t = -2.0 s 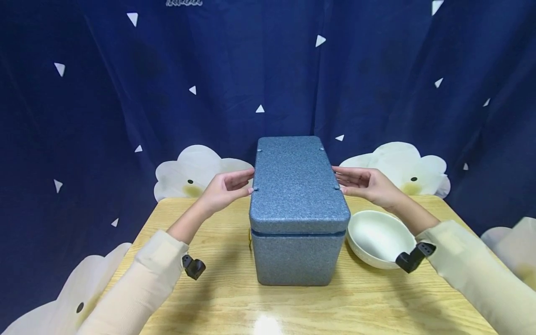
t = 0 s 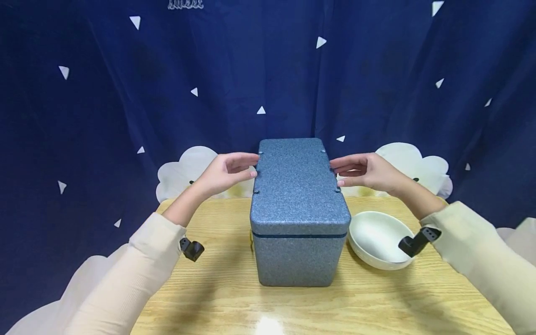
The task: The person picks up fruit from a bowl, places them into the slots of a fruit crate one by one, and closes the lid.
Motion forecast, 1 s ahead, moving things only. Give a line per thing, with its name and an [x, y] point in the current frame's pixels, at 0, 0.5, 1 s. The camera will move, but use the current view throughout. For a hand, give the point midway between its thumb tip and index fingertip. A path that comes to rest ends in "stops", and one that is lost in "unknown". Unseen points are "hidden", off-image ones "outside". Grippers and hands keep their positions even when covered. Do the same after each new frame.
left hand: [259, 167] [273, 165] [271, 171]
right hand: [336, 174] [320, 166] [320, 171]

